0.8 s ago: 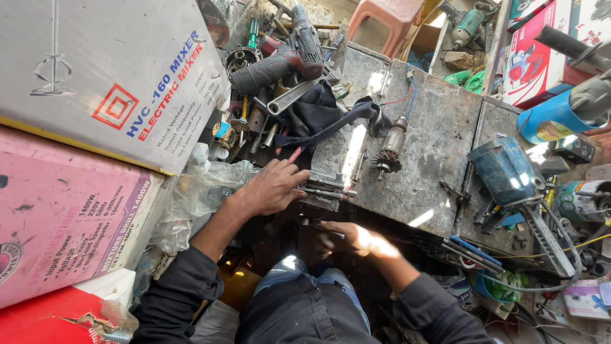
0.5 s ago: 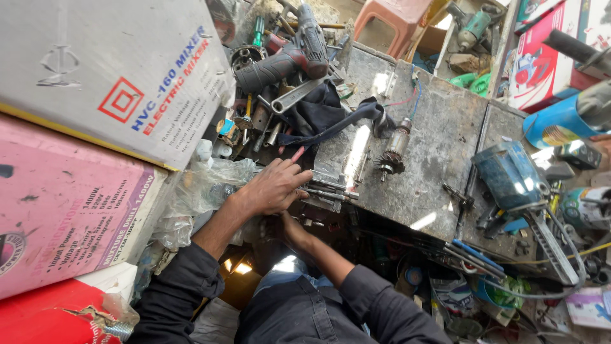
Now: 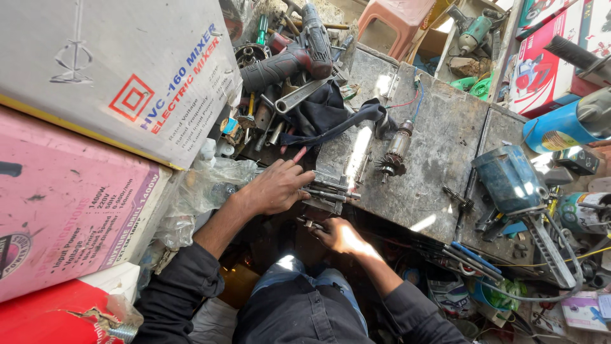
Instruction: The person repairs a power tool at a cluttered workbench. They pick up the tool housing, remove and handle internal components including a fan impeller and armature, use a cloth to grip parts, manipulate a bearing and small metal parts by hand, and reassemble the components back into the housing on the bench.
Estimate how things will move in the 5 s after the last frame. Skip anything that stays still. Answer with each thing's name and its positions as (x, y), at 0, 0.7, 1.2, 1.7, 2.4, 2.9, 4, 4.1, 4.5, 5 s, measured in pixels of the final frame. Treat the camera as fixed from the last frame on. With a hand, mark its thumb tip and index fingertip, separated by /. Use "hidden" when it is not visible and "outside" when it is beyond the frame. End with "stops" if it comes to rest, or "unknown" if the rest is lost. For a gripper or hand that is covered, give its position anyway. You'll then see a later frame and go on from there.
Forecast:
long steel twist drill bit: (317, 227) (311, 229) (376, 255) (313, 192) (314, 192) (313, 193) (377, 221) (358, 240) (328, 232) (327, 230)
bundle of steel bits and rods: (327, 190) (327, 190) (327, 190) (316, 185) (312, 182) (318, 182) (329, 192) stops
right hand: (310, 232)/(304, 218) (300, 220)/(298, 231) (351, 273)/(339, 272) (313, 200)/(323, 177) (320, 197)/(322, 178) (320, 201)/(324, 180) (378, 231)/(376, 231) (365, 243)/(365, 242) (335, 239)/(336, 229) (332, 240)/(334, 234)

